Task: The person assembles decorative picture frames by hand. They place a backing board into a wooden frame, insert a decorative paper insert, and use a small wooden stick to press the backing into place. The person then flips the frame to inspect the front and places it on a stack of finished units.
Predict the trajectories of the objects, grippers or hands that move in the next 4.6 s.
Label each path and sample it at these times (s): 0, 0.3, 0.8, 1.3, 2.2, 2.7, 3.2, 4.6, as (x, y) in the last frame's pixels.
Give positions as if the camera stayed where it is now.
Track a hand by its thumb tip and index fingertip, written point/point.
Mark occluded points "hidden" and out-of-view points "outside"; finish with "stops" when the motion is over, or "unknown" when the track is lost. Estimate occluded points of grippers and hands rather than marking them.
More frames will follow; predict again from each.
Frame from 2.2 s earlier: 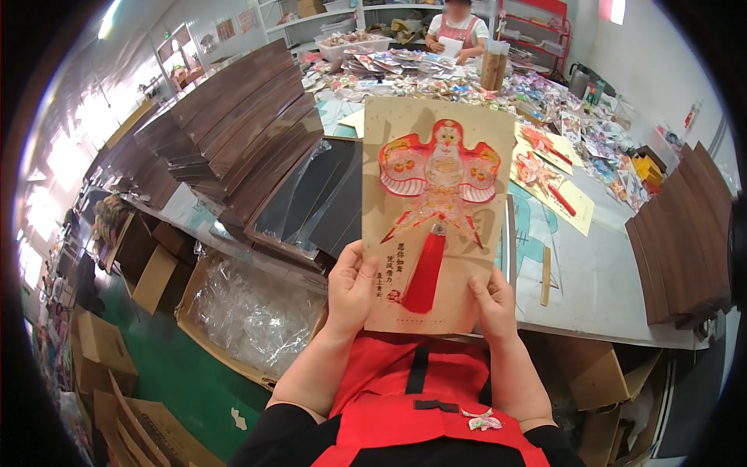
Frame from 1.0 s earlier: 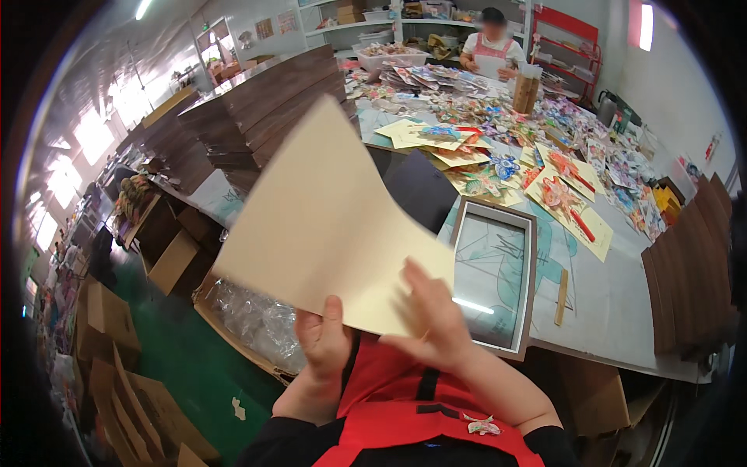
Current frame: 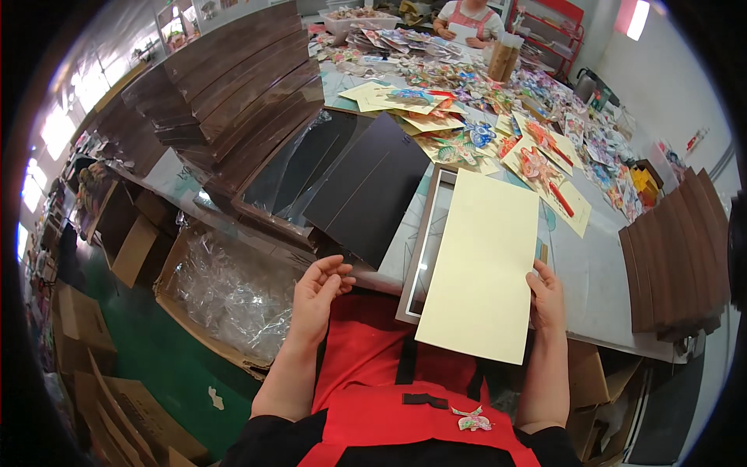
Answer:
paper insert with red kite decoration: (482, 263) (470, 250) (469, 247) (465, 249) (460, 253) (460, 255) hidden hidden
black backing board: (369, 189) (369, 189) (369, 189) (368, 188) (360, 173) (373, 171) (475, 235) (463, 252)
left hand: (336, 276)/(340, 257) (330, 281)/(334, 267) (336, 279)/(339, 267) (351, 254)/(348, 242) (332, 248)/(337, 245) (339, 250)/(343, 238) (411, 297)/(419, 306) (477, 211)/(472, 187)
right hand: (527, 275)/(525, 260) (516, 253)/(513, 243) (514, 251)/(510, 240) (508, 261)/(514, 243) (474, 218)/(484, 198) (457, 213)/(459, 194) (520, 256)/(511, 245) (500, 284)/(506, 262)

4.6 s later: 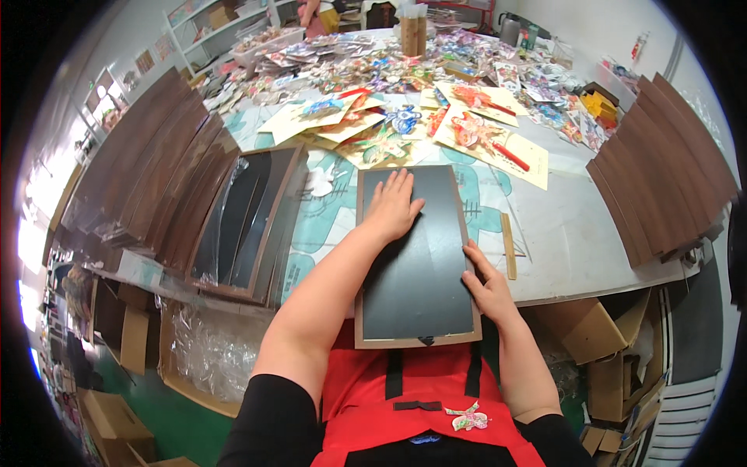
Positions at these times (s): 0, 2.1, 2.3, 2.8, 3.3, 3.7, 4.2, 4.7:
flat wooden stick: (508, 245) (447, 173) (419, 169) (402, 180) (368, 201) (374, 206) (366, 286) (365, 286)
left hand: (418, 205)/(407, 181) (433, 291)/(432, 253) (435, 291)/(434, 253) (437, 292)/(435, 255) (438, 288)/(436, 249) (438, 288)/(436, 251) (408, 351)/(406, 327) (408, 348)/(407, 327)
right hand: (464, 275)/(465, 249) (459, 187)/(452, 175) (427, 177)/(423, 168) (419, 192)/(410, 179) (390, 209)/(381, 199) (397, 213)/(383, 204) (403, 291)/(385, 282) (403, 292)/(384, 282)

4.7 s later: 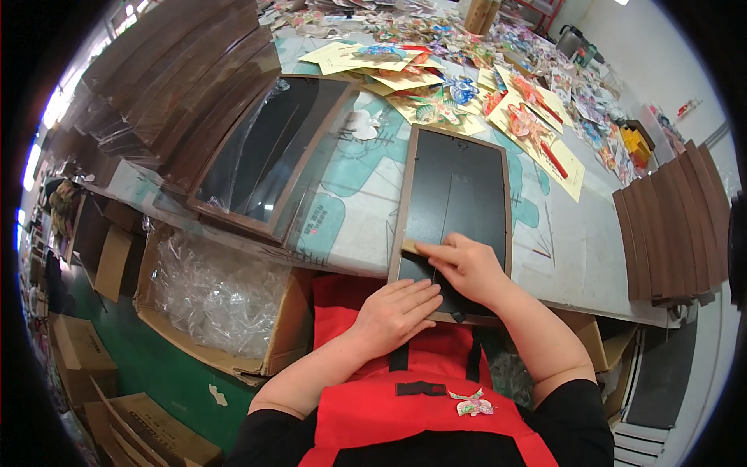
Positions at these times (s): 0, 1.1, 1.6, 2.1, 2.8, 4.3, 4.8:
flat wooden stick: (414, 248) (433, 256) (436, 258) (531, 208) (484, 182) (501, 309) (499, 302)
left hand: (431, 321)/(437, 299) (413, 277)/(400, 235) unknown
right hand: (437, 262)/(421, 246) (452, 274)/(437, 259) (455, 277)/(433, 261) (524, 219)/(520, 201) (490, 210)/(488, 190) (504, 310)/(516, 314) (497, 306)/(512, 310)

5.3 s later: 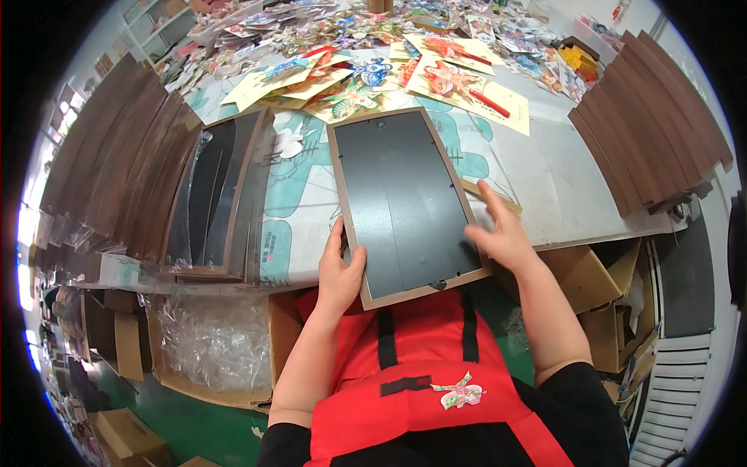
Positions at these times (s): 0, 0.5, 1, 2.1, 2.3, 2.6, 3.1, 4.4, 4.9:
brown wooden picture frame: (406, 204) (405, 200) (405, 202) (400, 210) (400, 210) (395, 218) stops
black backing board: (406, 204) (405, 200) (405, 202) (400, 210) (400, 210) (395, 218) stops
left hand: (360, 248)/(342, 217) (366, 245)/(347, 216) (365, 246)/(347, 215) (359, 259)/(339, 220) (359, 258)/(339, 219) (351, 264)/(333, 229) (329, 175)/(315, 161) (346, 144)/(339, 144) (347, 144)/(338, 144)
right hand: (470, 230)/(482, 184) (465, 271)/(473, 210) (465, 271)/(471, 211) (448, 198)/(446, 173) (448, 200)/(446, 172) (442, 197)/(439, 174) (424, 159)/(422, 143) stops

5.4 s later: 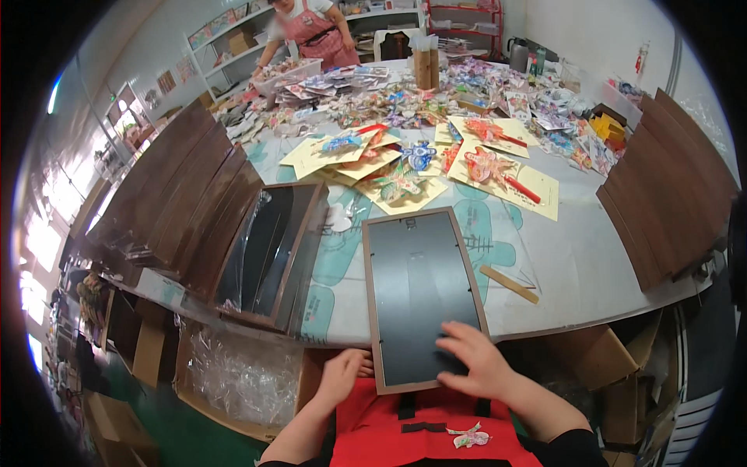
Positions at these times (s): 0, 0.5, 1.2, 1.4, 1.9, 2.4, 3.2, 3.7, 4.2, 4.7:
paper insert with red kite decoration: hidden (491, 254) (496, 231) (468, 219) (455, 221) (427, 236) (603, 248) (607, 240) (601, 244) (601, 244)
brown wooden picture frame: (425, 298) (502, 249) (483, 218) (455, 210) (448, 215) (432, 234) (599, 252) (605, 243) (597, 247) (597, 247)
brown wooden frame with black back: (268, 251) (268, 251) (268, 251) (268, 251) (268, 251) (268, 251) (268, 251) (268, 251) (268, 263) (293, 271)
clear plastic wrap: (259, 251) (259, 251) (259, 251) (259, 251) (259, 251) (259, 251) (259, 251) (259, 251) (260, 266) (279, 275)
left hand: (360, 355)/(368, 355) (423, 344)/(425, 309) (445, 297)/(394, 234) (419, 275)/(368, 221) (377, 251)/(287, 212) (505, 351)/(525, 313) (329, 342)/(334, 332) (291, 329)/(273, 315) (308, 333)/(295, 316) (257, 325)/(249, 319)
right hand: (444, 375)/(442, 342) (521, 325)/(540, 291) (514, 333)/(503, 294) (504, 332)/(491, 294) (511, 337)/(499, 301) (502, 333)/(492, 309) (626, 291)/(618, 289) (637, 289)/(639, 285) (550, 293)/(553, 280) (428, 327)/(425, 307)

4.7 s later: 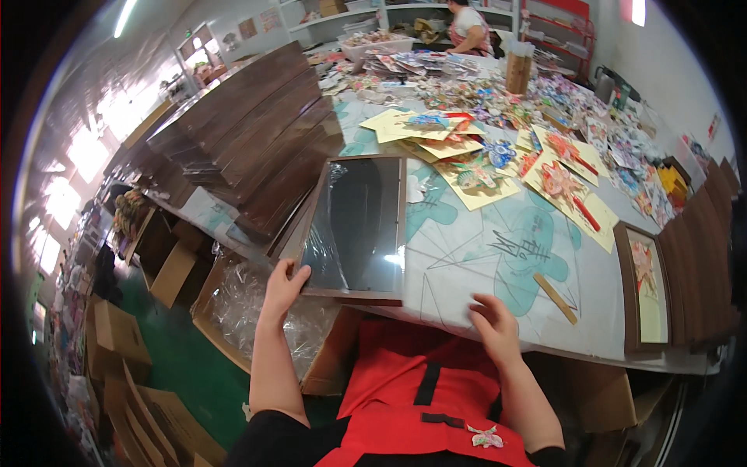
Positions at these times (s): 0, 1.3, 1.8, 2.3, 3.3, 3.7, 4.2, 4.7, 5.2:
brown wooden frame with black back: (356, 228) (480, 291) (486, 287) (479, 294) (472, 291) (500, 263) (539, 249) (525, 244) (525, 248)
clear plastic wrap: (341, 228) (463, 292) (461, 297) (416, 335) (410, 292) (470, 257) (509, 259) (517, 248) (513, 254)
left hand: (306, 269)/(298, 261) (478, 359)/(491, 325) (491, 380)/(488, 364) (410, 376)/(391, 373) (463, 343)/(471, 337) (481, 349)/(497, 337) (472, 326)/(475, 302) (513, 361)/(527, 340) (517, 362)/(507, 358)
right hand: (474, 316)/(476, 297) (519, 359)/(543, 335) (502, 372)/(526, 342) (505, 369)/(528, 339) (495, 369)/(514, 346) (482, 369)/(533, 319) (511, 341)/(566, 324) (536, 326)/(582, 312) (550, 320)/(586, 303)

